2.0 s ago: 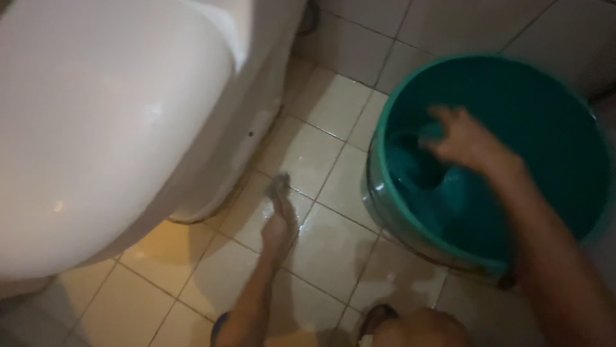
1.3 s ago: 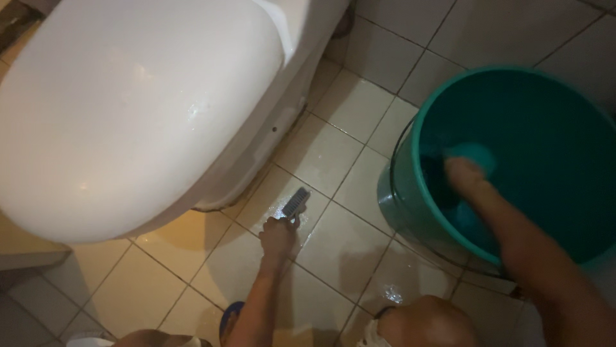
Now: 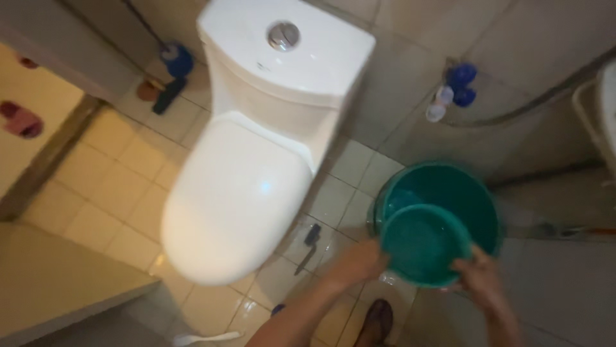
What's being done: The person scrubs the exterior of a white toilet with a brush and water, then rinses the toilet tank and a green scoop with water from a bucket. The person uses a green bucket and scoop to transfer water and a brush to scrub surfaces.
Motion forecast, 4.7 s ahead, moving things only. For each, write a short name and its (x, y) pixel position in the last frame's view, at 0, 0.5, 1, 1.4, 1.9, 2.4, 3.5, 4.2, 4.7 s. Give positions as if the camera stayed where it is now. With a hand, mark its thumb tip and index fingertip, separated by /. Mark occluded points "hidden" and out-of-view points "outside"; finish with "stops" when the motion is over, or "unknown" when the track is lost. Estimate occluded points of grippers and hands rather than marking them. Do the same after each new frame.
green plastic water scoop: (424, 246) (283, 224) (294, 106) (239, 173) (224, 77) (223, 148) (291, 124) (293, 150) (278, 160)
left hand: (387, 259)/(380, 269) (250, 239)/(246, 243) (262, 122)/(261, 139) (215, 184)/(214, 196) (194, 89)/(194, 110) (192, 157)/(191, 171) (252, 124)/(247, 136) (258, 141)/(248, 158) (248, 156)/(236, 169)
right hand: (454, 263)/(454, 249) (360, 182)/(374, 163) (292, 56)/(300, 22) (245, 79)/(242, 46) (228, 51)/(219, 20) (242, 78)/(238, 47) (347, 98)/(357, 109) (365, 86)/(352, 85) (365, 96)/(348, 99)

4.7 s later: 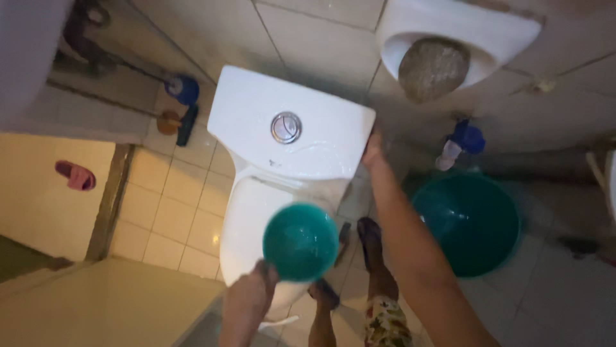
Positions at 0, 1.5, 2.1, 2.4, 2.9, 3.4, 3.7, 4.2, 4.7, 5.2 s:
green plastic water scoop: (299, 243) (328, 219) (221, 207) (175, 135) (149, 218) (190, 201) (182, 214) (249, 210) (252, 235) (259, 281)
left hand: (274, 266)/(267, 272) (304, 246)/(301, 253) (208, 234)/(206, 247) (173, 165)/(170, 169) (144, 249)/(152, 265) (192, 231)/(186, 240) (182, 246)/(192, 259) (257, 246)/(247, 257) (257, 274)/(266, 288) (262, 327)/(256, 329)
right hand: (373, 118)/(355, 119) (366, 144)/(351, 141) (313, 115)/(320, 90) (229, 110)/(212, 85) (203, 112)/(207, 104) (232, 158)/(222, 142) (240, 158)/(232, 143) (270, 164)/(248, 146) (324, 129)/(329, 100) (314, 208)/(306, 190)

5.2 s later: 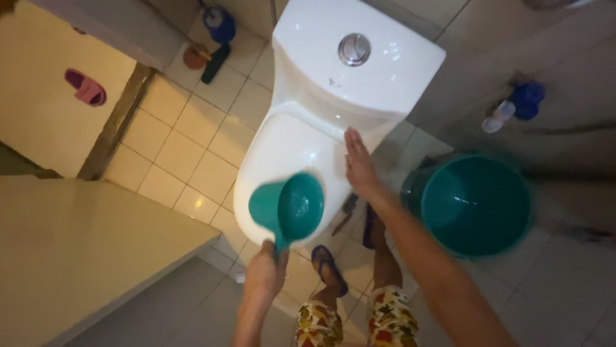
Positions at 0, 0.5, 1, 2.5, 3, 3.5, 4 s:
green plastic water scoop: (288, 208) (265, 214) (372, 230) (396, 207) (443, 206) (437, 193) (464, 215)
left hand: (284, 253)/(275, 255) (265, 263)/(261, 269) (347, 248)/(347, 255) (387, 238)/(384, 241) (446, 214)/(434, 218) (439, 207)/(434, 203) (441, 222)/(434, 220)
right hand: (351, 153)/(348, 132) (294, 170)/(289, 173) (391, 198)/(390, 192) (422, 181)/(419, 172) (477, 194)/(478, 188) (476, 194)/(473, 191) (505, 191)/(503, 181)

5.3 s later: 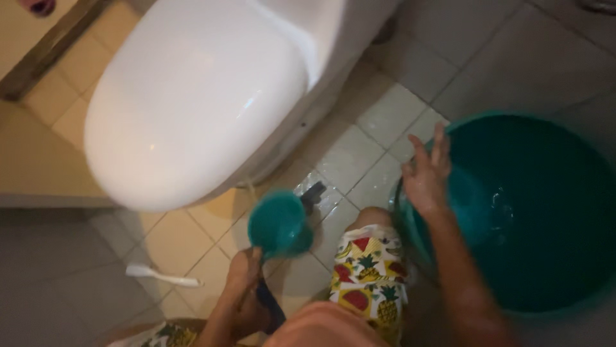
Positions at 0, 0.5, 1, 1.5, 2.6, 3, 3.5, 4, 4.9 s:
green plastic water scoop: (279, 226) (206, 244) (185, 299) (169, 284) (466, 178) (548, 199) hidden outside hidden
left hand: (258, 247)/(257, 259) (179, 266)/(177, 286) (153, 295)/(149, 316) (137, 289)/(135, 308) (465, 214)/(464, 204) (530, 196)/(502, 194) unknown
right hand: (406, 165)/(411, 136) (406, 169)/(402, 142) (414, 161)/(404, 139) (410, 178)/(405, 136) (463, 227)/(465, 243) (469, 247)/(465, 248) (524, 278)/(433, 248) (268, 70)/(290, 71) outside

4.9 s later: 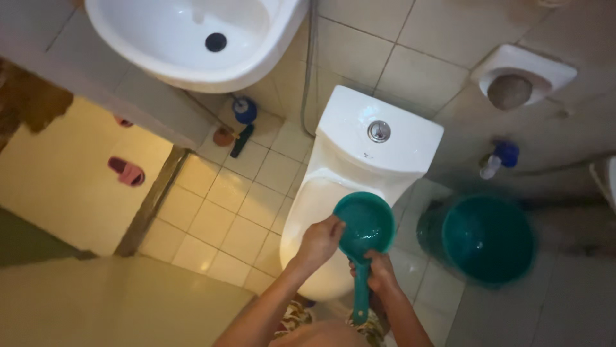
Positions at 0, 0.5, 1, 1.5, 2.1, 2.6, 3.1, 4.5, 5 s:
green plastic water scoop: (364, 229) (332, 239) (347, 232) (350, 188) (364, 182) (347, 212) (310, 176) outside outside
left hand: (343, 226)/(339, 231) (339, 242)/(338, 244) (331, 235)/(337, 232) (329, 175)/(337, 176) (345, 129)/(353, 112) (334, 153)/(345, 136) (281, 173)/(292, 140) (114, 5)/outside outside
right hand: (365, 254)/(358, 250) (345, 262)/(343, 257) (358, 256)/(356, 250) (362, 203)/(391, 190) (347, 197)/(342, 193) (329, 229)/(325, 224) (311, 208)/(304, 208) (169, 9)/(181, 5) outside

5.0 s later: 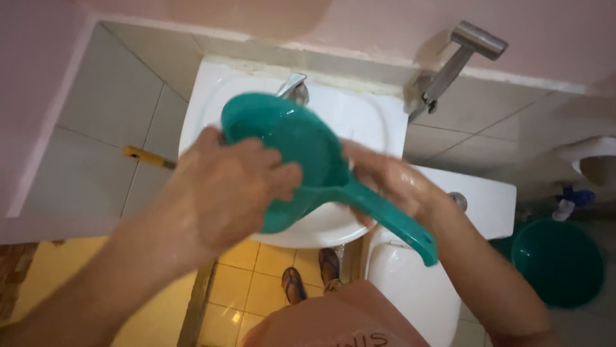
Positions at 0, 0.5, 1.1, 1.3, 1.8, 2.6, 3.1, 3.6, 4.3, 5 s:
green plastic water scoop: (291, 162) (247, 154) (217, 147) (153, 165) (160, 195) (124, 324) (184, 340) (215, 316) (222, 288) (112, 328)
left hand: (265, 201)/(279, 193) (221, 184)/(232, 187) (189, 163)/(196, 170) (135, 186)/(143, 186) (141, 203)/(145, 205) outside outside outside (191, 330)/(199, 320) outside
right hand: (349, 152)/(326, 150) (308, 125)/(306, 91) (304, 174)/(302, 146) (270, 177)/(264, 146) (200, 118)/(215, 87) (256, 249)/(253, 210) (255, 230)/(259, 223) (343, 212)/(343, 200) (321, 225)/(305, 221) (288, 252)/(267, 235)

